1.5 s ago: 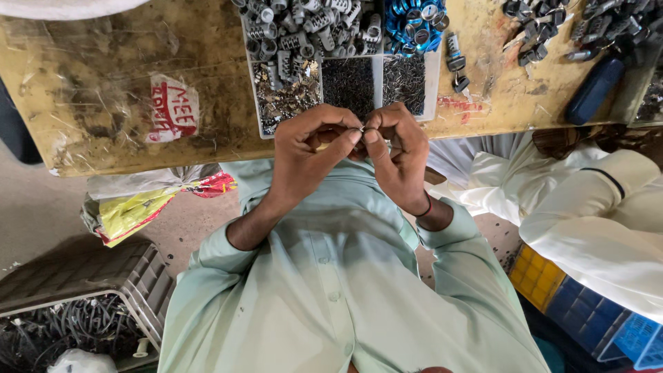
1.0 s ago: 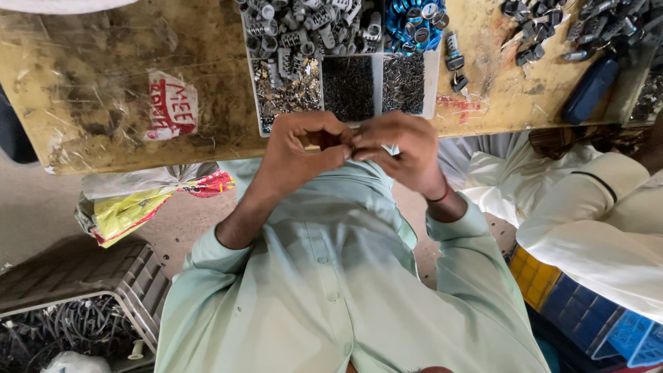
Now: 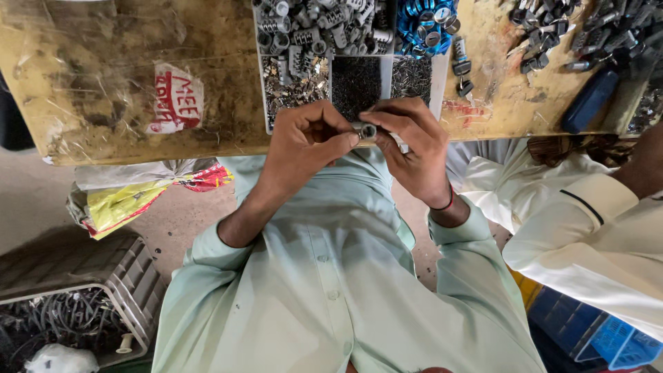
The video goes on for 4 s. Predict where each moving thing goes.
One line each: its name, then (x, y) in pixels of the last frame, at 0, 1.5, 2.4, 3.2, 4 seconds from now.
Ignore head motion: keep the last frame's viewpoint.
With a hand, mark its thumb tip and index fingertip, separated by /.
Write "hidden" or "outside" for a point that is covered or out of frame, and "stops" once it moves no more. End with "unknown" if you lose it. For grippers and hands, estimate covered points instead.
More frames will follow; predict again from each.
blue metal cap: hidden (424, 47) (381, 136) (361, 138) (371, 140)
black keys with lock cylinder: (462, 67) (462, 67) (462, 67) (462, 67) (495, 105)
left hand: (353, 137)/(346, 136) (353, 129)/(354, 122) (364, 156)/(369, 145) (365, 142)/(364, 119) (364, 146)/(371, 128)
right hand: (373, 129)/(369, 114) (415, 44)/(425, 39) (390, 135)/(387, 123) (369, 137)/(373, 117) (479, 109)/(497, 106)

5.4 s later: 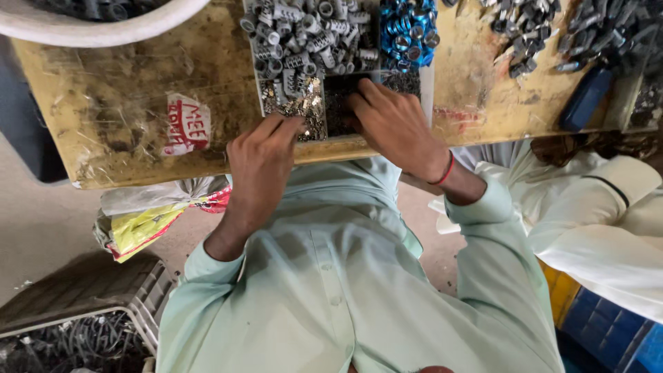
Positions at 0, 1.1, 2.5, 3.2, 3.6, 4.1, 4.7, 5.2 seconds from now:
left hand: (292, 134)/(302, 121) (347, 139)/(350, 129) (350, 147)/(351, 137) (356, 156)/(357, 148) (348, 168)/(346, 168) (352, 153)/(354, 149) (352, 151)/(356, 148) (356, 156)/(349, 156)
right hand: (353, 119)/(360, 110) (369, 133)/(367, 134) (414, 105)/(416, 99) (368, 159)/(377, 148) (362, 166)/(363, 152) (385, 69)/(386, 62) (366, 157)/(368, 127) (372, 152)/(364, 141)

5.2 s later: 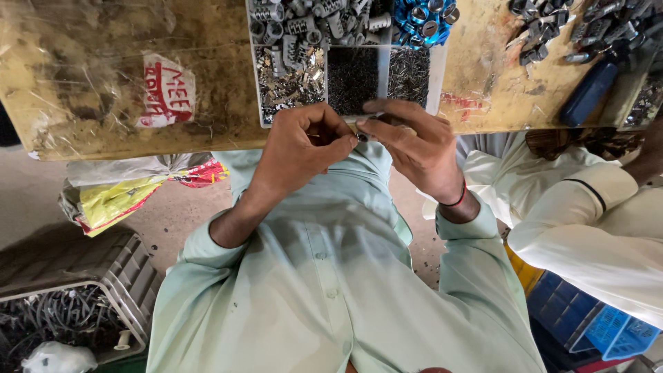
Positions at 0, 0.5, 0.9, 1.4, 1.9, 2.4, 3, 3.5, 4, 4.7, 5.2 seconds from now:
grey slotted lock cylinder: (362, 135) (360, 123) (351, 149) (361, 129) (351, 131) (343, 132) (339, 121) (336, 127) (336, 128) hidden hidden
blue metal cap: hidden hidden hidden (383, 128) (360, 128) (353, 130) (349, 119) (350, 125) (350, 125) (371, 150) hidden
left hand: (355, 139)/(347, 138) (358, 139)/(355, 120) (348, 149)/(354, 139) (348, 149)/(359, 137) (353, 137)/(355, 113) (349, 140)/(349, 121) (348, 131)/(346, 109) (345, 135)/(346, 113) (343, 134)/(347, 114) (363, 165)/(368, 136) (311, 113)/(307, 95)
right hand: (372, 136)/(366, 123) (364, 135)/(362, 116) (391, 74)/(398, 61) (388, 127)/(385, 118) (359, 131)/(364, 115) (432, 39)/(445, 30) (512, 23)/(513, 11) unknown

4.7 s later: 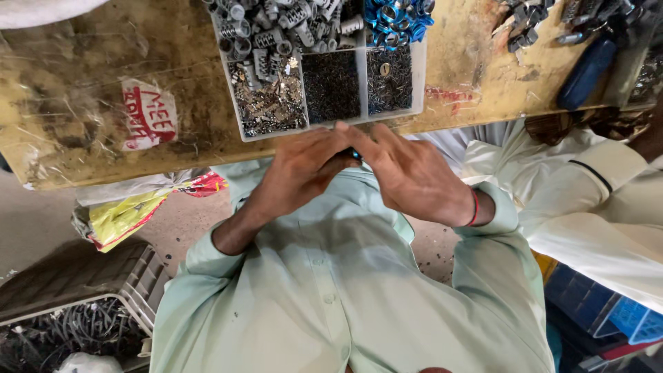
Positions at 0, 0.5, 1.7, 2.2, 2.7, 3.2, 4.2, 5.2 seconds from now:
blue metal cap: (355, 154) hidden (460, 38) stops
black keys on a ring: hidden (498, 30) (460, 61) stops
left hand: (352, 168)/(354, 140) (296, 120)/(289, 104) (268, 123)/(262, 117) (325, 132)/(329, 119) (331, 141)/(331, 127) (326, 139)/(327, 130) (339, 136)/(341, 127) (332, 155)/(336, 150)
right hand: (377, 163)/(348, 127) (466, 71)/(490, 40) (346, 97)/(349, 91) (351, 128)/(341, 131) (345, 134)/(347, 130) (398, 94)/(403, 85) (366, 131)/(371, 122) (346, 159)/(347, 153)

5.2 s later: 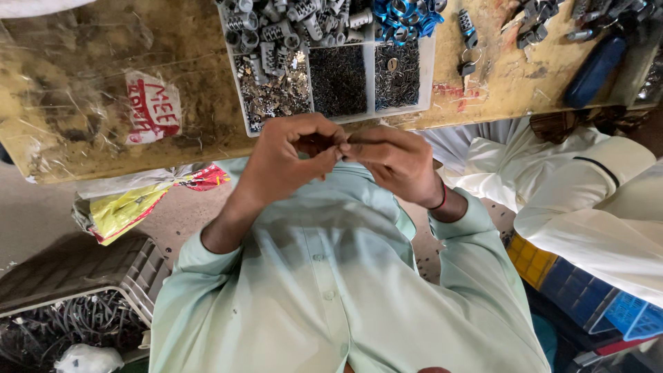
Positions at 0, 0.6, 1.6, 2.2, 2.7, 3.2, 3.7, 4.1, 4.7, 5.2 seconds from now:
grey slotted lock cylinder: (360, 19) (360, 19) (360, 138) (354, 141) (346, 131) (357, 148) (359, 136) (358, 132) (344, 151) (340, 152)
blue metal cap: hidden hidden hidden hidden hidden hidden (383, 127) (364, 131) (350, 150) (350, 151)
left hand: (337, 151)/(341, 146) (341, 145)/(342, 141) (344, 148)/(347, 146) (346, 147)/(341, 146) (344, 145)/(337, 132) (349, 152)/(353, 137) (346, 154)/(359, 143) (345, 153)/(348, 144) (352, 159)/(347, 138) (351, 151)/(347, 135)
right hand: (351, 156)/(352, 149) (357, 142)/(356, 141) (359, 149)/(357, 117) (372, 130)/(352, 125) (369, 137)/(349, 122) outside (396, 124)/(392, 92) (371, 132)/(381, 124) (360, 148)/(355, 127) (471, 79)/(493, 59)

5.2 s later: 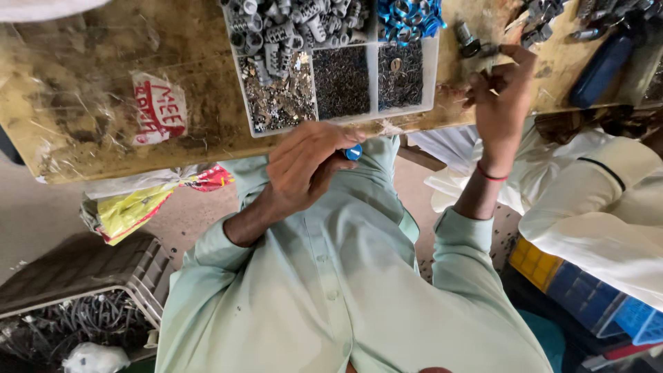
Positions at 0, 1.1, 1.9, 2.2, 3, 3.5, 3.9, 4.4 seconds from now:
black keys on a ring: (479, 50) (490, 36) (490, 36) (490, 36) (490, 36) (490, 36) (489, 41) (510, 90)
grey slotted lock cylinder: (344, 152) hidden hidden hidden hidden (345, 148) (341, 142) (352, 139)
blue metal cap: (353, 151) hidden (365, 155) (364, 156) (358, 151) (354, 148) (348, 142) (361, 138)
left hand: (354, 151)/(350, 136) (354, 162)/(358, 141) (355, 167)/(363, 129) (342, 157)/(357, 133) (336, 159)/(359, 139) (350, 150)/(354, 134) (342, 147)/(353, 131) (358, 151)/(363, 125)
right hand: (476, 79)/(497, 59) (362, 164)/(377, 151) (366, 165)/(376, 141) (359, 165)/(381, 144) (356, 167)/(373, 151) (486, 67)/(496, 51) (485, 59)/(506, 30) (503, 91)/(504, 82)

